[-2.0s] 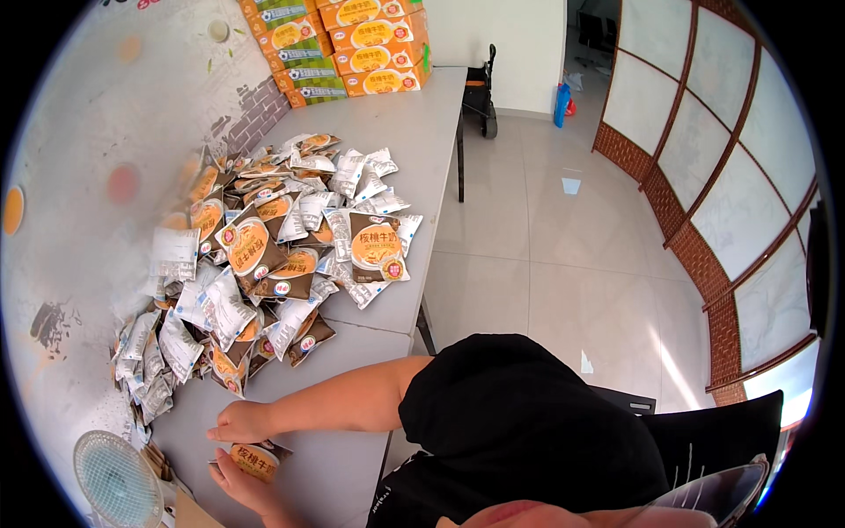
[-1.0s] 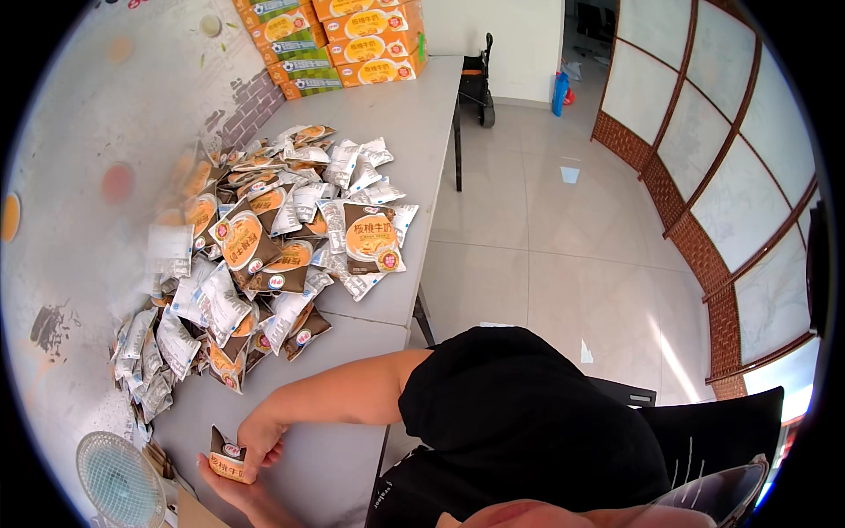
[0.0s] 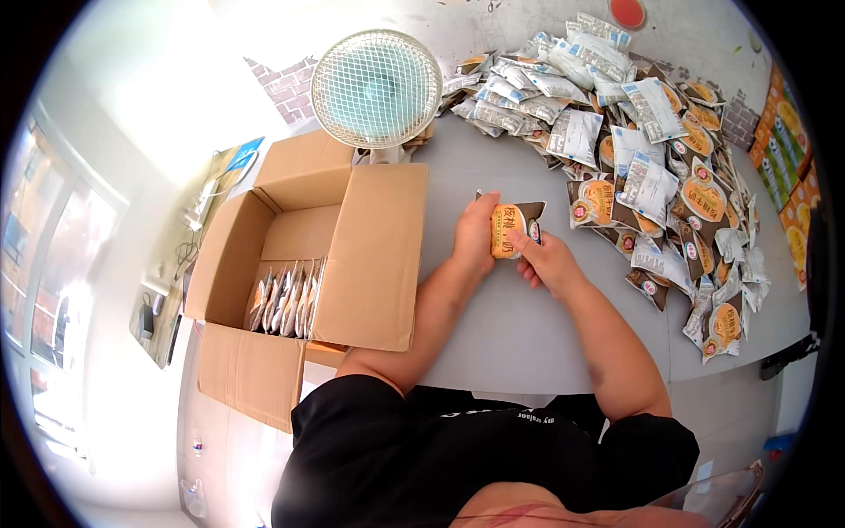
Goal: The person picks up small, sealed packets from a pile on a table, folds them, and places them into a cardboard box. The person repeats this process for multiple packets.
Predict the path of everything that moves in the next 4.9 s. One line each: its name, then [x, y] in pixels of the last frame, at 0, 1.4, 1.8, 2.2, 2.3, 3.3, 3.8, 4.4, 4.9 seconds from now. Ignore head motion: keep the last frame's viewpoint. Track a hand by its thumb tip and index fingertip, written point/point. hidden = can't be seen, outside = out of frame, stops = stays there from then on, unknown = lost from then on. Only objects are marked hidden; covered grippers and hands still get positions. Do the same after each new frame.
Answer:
brown and orange milk packet with white back: [514, 230] [518, 237] [520, 243] [527, 252] [527, 253] [528, 206] [526, 219] [545, 239] [537, 231]
left hand: [492, 194]/[501, 204] [497, 196]/[509, 213] [505, 199]/[511, 212] [512, 200]/[516, 215] [512, 200]/[518, 216] [525, 210]/[528, 216] [523, 214]/[531, 208] [558, 240]/[540, 238] [540, 223]/[544, 224]
right hand: [511, 230]/[518, 255] [517, 251]/[517, 269] [521, 250]/[523, 273] [526, 248]/[514, 250] [528, 252]/[514, 252] [539, 243]/[544, 225] [543, 223]/[547, 212] [570, 200]/[545, 220] [567, 200]/[547, 224]

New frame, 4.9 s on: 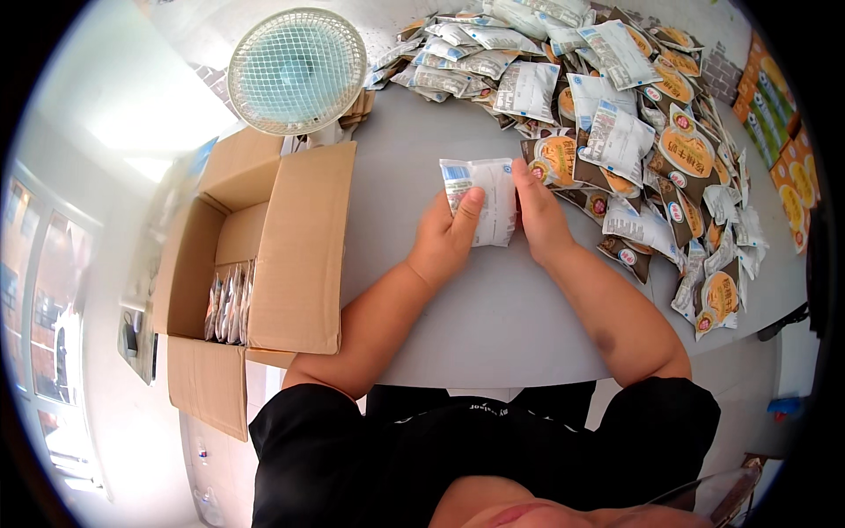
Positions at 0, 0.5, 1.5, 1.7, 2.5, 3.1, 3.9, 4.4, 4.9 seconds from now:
brown and orange milk packet with white back: [481, 201] [473, 196] [471, 223] [470, 232] [467, 230] [476, 228] [467, 210] [465, 211] [470, 220]
left hand: [479, 192]/[489, 192] [461, 173]/[477, 178] [456, 165]/[479, 191] [457, 169]/[477, 195] [452, 167]/[458, 189] [457, 177]/[463, 191] [423, 168]/[448, 187] [425, 161]/[452, 185] [430, 160]/[451, 186]
right hand: [514, 162]/[496, 191] [470, 215]/[470, 218] [460, 248]/[468, 247] [457, 256]/[467, 253] [471, 216]/[491, 229] [489, 184]/[498, 209] [453, 245]/[458, 241] [453, 253]/[457, 248] [453, 257]/[446, 238]

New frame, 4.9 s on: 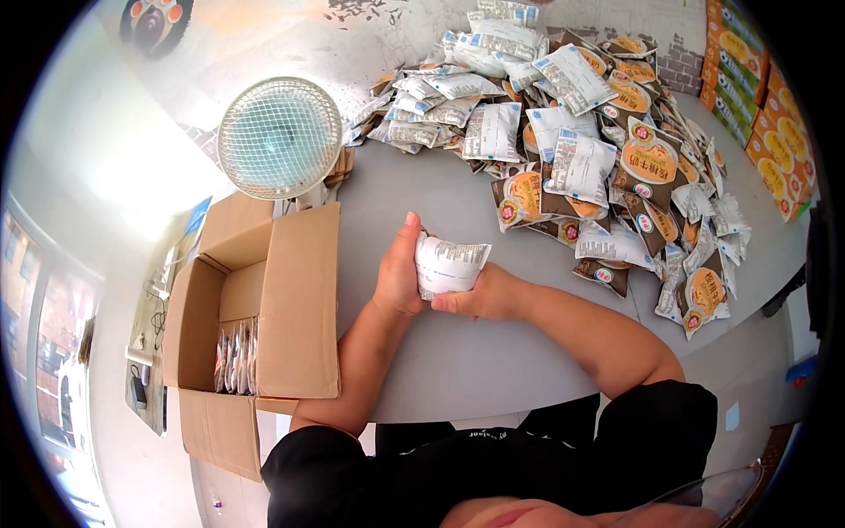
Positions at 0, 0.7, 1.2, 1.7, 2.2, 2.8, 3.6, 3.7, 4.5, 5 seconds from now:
brown and orange milk packet with white back: [449, 265] [453, 266] [450, 274] [456, 282] [459, 273] [454, 262] [466, 257] [461, 267] [463, 265] [465, 254]
left hand: [406, 214]/[429, 236] [414, 215]/[433, 240] [414, 215]/[432, 238] [449, 252]/[438, 235] [460, 246]/[436, 269] [418, 220]/[441, 250] [430, 226]/[460, 247] [432, 227]/[461, 249] [442, 225]/[454, 251] [456, 241]/[464, 241]
right hand: [436, 301]/[429, 284] [441, 302]/[432, 284] [437, 295]/[426, 277] [446, 299]/[443, 294] [447, 303]/[442, 296] [435, 296]/[440, 289] [459, 269]/[447, 261] [455, 275]/[443, 267] [459, 254]/[449, 251] [464, 231]/[458, 232]

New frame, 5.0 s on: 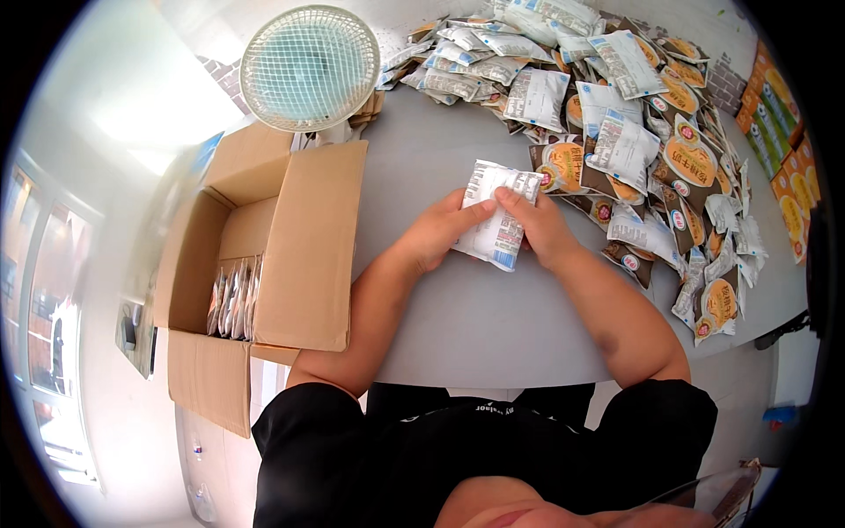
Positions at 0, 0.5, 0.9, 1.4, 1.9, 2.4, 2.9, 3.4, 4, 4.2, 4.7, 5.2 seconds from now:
brown and orange milk packet with white back: [498, 214] [499, 213] [495, 209] [505, 218] [505, 217] [503, 221] [505, 217] [435, 362] [201, 280] [207, 282] [208, 292] [206, 294]
left hand: [492, 198]/[497, 200] [500, 191]/[504, 195] [494, 190]/[502, 200] [502, 198]/[507, 206] [506, 218]/[508, 217] [500, 216]/[506, 219] [508, 217]/[513, 216] [427, 384]/[437, 345] [197, 294]/[192, 292] [208, 295]/[205, 296] [212, 292]/[213, 289] [205, 267]/[204, 269]
right hand: [502, 189]/[493, 189] [513, 186]/[499, 187] [519, 175]/[500, 191] [513, 183]/[497, 190] [501, 198]/[489, 196] [508, 187]/[494, 206] [530, 163]/[515, 175] [517, 174]/[505, 192] [497, 196]/[500, 208] [499, 199]/[502, 210] [498, 202]/[500, 211] [493, 207]/[496, 213]

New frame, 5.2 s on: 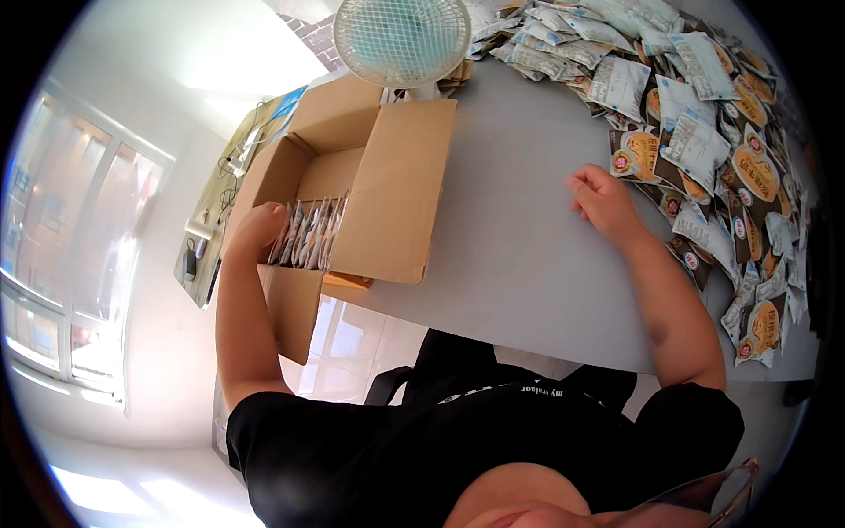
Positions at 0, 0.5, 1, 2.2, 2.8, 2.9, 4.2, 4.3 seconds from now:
brown and orange milk packet with white back: [635, 154] [635, 154] [637, 154] [574, 186] [579, 199] [580, 199] [551, 206] [548, 208]
left hand: [282, 207]/[280, 210] [559, 174]/[564, 154] [624, 192]/[628, 123] [577, 194]/[577, 204] [593, 221]/[569, 217] [593, 221]/[568, 217] [524, 144]/[550, 163] [524, 143]/[551, 164]
right hand: [566, 182]/[569, 189] [561, 190]/[563, 191] [543, 231]/[542, 220] [582, 169]/[569, 165] [596, 148]/[578, 165] [596, 148]/[579, 164] [539, 222]/[543, 221] [539, 222]/[540, 226]

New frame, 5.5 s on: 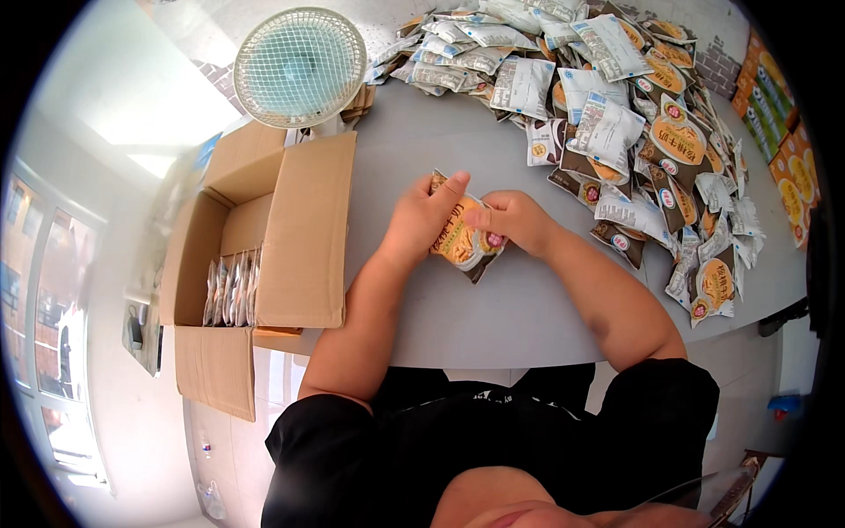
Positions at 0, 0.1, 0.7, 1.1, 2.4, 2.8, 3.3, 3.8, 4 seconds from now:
brown and orange milk packet with white back: [466, 232] [458, 216] [481, 225] [493, 229] [471, 221] [461, 215] [464, 175] [440, 180] [442, 183]
left hand: [459, 171]/[455, 198] [442, 158]/[448, 182] [469, 176]/[468, 204] [478, 186]/[474, 209] [428, 156]/[462, 181] [411, 156]/[439, 177] [419, 160]/[466, 167] [431, 170]/[434, 162] [428, 164]/[447, 162]
right hand: [466, 217]/[474, 231] [472, 195]/[480, 210] [490, 169]/[487, 192] [501, 159]/[501, 194] [468, 259]/[478, 260] [450, 247]/[458, 251] [492, 199]/[496, 178] [477, 214]/[480, 172] [473, 220]/[475, 179]

